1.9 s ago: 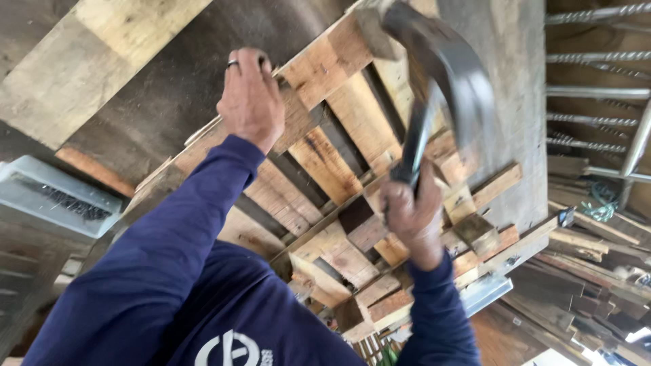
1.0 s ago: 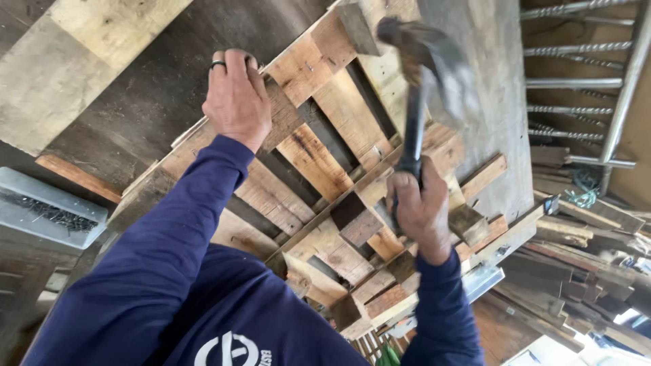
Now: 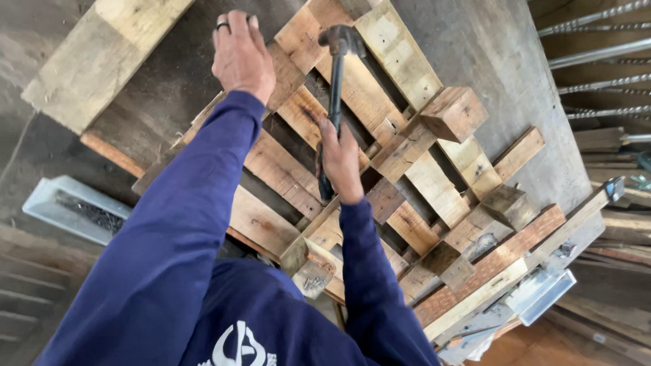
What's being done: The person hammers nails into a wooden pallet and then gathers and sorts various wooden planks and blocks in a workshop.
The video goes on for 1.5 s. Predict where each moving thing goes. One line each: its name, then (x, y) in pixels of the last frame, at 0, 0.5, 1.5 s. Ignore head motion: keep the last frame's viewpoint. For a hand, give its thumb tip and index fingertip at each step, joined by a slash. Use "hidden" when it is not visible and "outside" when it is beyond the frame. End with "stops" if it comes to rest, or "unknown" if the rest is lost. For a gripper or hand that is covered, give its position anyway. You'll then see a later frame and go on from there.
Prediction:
claw hammer: (336, 91) (429, 203) (443, 173)
left hand: (252, 18)/(246, 21) (370, 111)/(368, 80) (370, 110)/(370, 85)
right hand: (324, 125)/(324, 136) (424, 223)/(420, 233) (444, 195)/(442, 202)

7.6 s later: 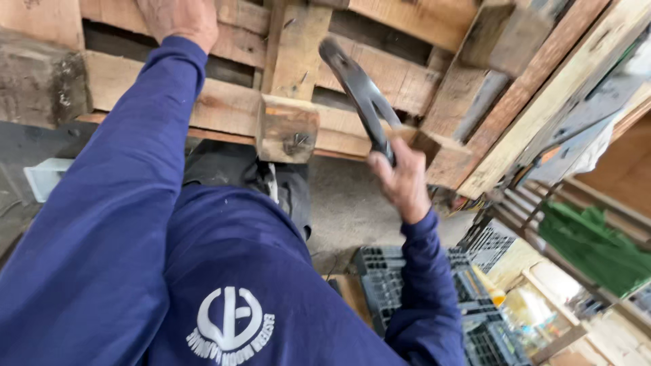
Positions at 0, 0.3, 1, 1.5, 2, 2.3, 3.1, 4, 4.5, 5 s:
claw hammer: (366, 107) (355, 116) (539, 210) (539, 218) (463, 132) (483, 166) (603, 254) (527, 200) (439, 137) (490, 137)
right hand: (370, 155)/(379, 157) (361, 152)/(364, 152) (479, 192)/(474, 187) (473, 159)/(471, 161) (440, 146)/(431, 150) (479, 161)/(461, 162) (543, 212)/(522, 205) (474, 166)/(470, 169) (416, 139)/(409, 145) (476, 163)/(465, 169)

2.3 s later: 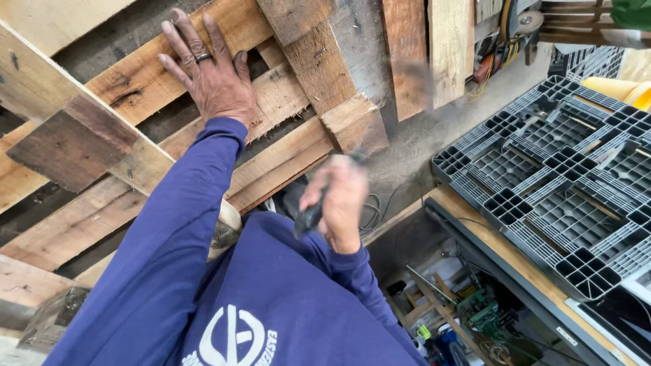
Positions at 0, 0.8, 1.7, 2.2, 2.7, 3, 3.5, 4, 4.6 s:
claw hammer: (358, 155) (528, 201) (425, 161) (318, 132) (360, 102) outside outside outside outside
left hand: (243, 47)/(207, 9) (243, 50)/(207, 12) (240, 44)/(207, 8) (240, 44)/(205, 4) outside outside outside outside outside
right hand: (345, 160)/(334, 168) (424, 193)/(411, 185) (334, 180)/(341, 175) (293, 161)/(297, 166) (354, 150)/(359, 150) outside outside outside outside

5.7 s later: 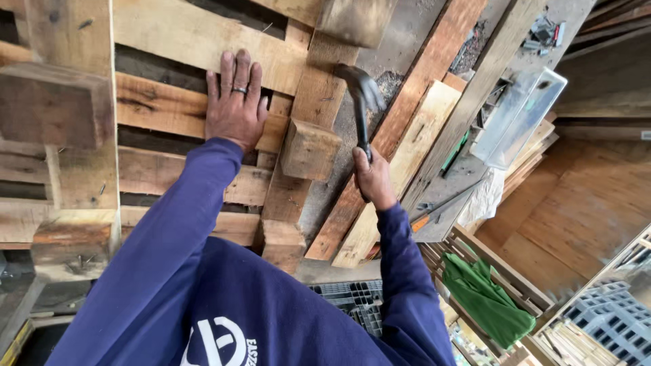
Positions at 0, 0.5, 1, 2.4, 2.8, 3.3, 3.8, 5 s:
claw hammer: (361, 127) (368, 176) (95, 204) (327, 200) stops
wooden pallet: (92, 107) (92, 107) (92, 107) (68, 113) (83, 94) (61, 50) (90, 123) (141, 96)
left hand: (265, 105)/(256, 70) (276, 125)/(267, 98) (42, 312)/(50, 289) (170, 244)/(146, 223) (108, 137)/outside (82, 90)/outside (75, 148)/(64, 77) (160, 282)/(186, 229)
right hand: (362, 155)/(361, 167) (337, 213)/(335, 223) (90, 290)/(99, 272) (268, 258)/(275, 251) (247, 258)/(265, 246) (151, 283)/(176, 272) outside (325, 241)/(341, 235)

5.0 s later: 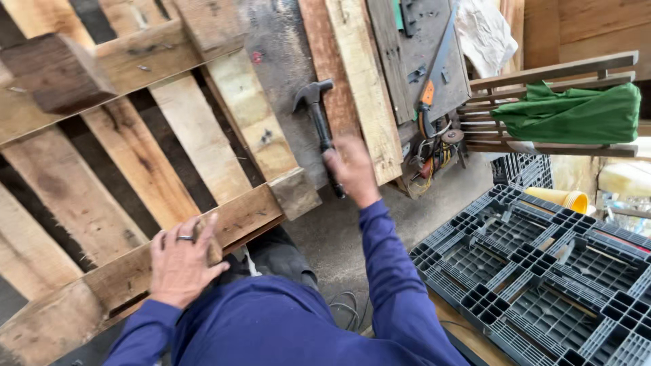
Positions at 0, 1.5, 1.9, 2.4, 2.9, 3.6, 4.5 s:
wooden pallet: (112, 142) (155, 201) (155, 201) (155, 201) (155, 201) hidden hidden
pale yellow plank: (361, 81) (291, 105) (320, 167) (320, 167) (320, 167) hidden hidden
reddish plank: hidden hidden hidden hidden (355, 153) (337, 128) (329, 103)
left hand: (225, 265)/(210, 212) (305, 179)/(293, 164) (314, 265)/(318, 255) (333, 296)/(332, 289) (357, 197)/(354, 192) (306, 148)/(308, 148) (304, 150)/(302, 145)
right hand: (331, 152)/(340, 139) (325, 182)/(325, 167) (306, 288)/(303, 278) (334, 311)/(338, 311) (362, 200)/(361, 202) (327, 156)/(322, 152) (317, 142)/(317, 140)

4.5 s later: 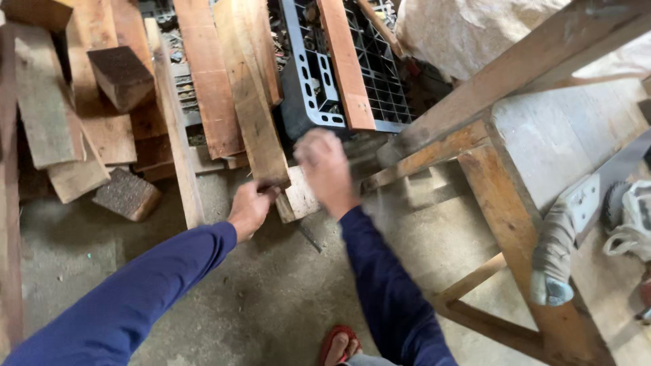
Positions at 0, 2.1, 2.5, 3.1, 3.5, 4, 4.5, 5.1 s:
light orange plank: hidden hidden hidden (281, 159) (172, 165) (230, 172) (252, 187) (259, 186)
brown weathered plank: (250, 91) (250, 91) (250, 91) (250, 91) (250, 91) (251, 163) (249, 259) (235, 190)
long grey-brown plank: (175, 122) (175, 122) (175, 122) (175, 122) (175, 122) (175, 122) (175, 122) (211, 188)
left hand: (275, 189)/(275, 181) (331, 174)/(331, 158) (328, 169)/(324, 160) (274, 183)/(282, 172) (171, 162)/(173, 155) (251, 204)/(232, 201) (211, 178)/(165, 177) (201, 215)/(196, 200)

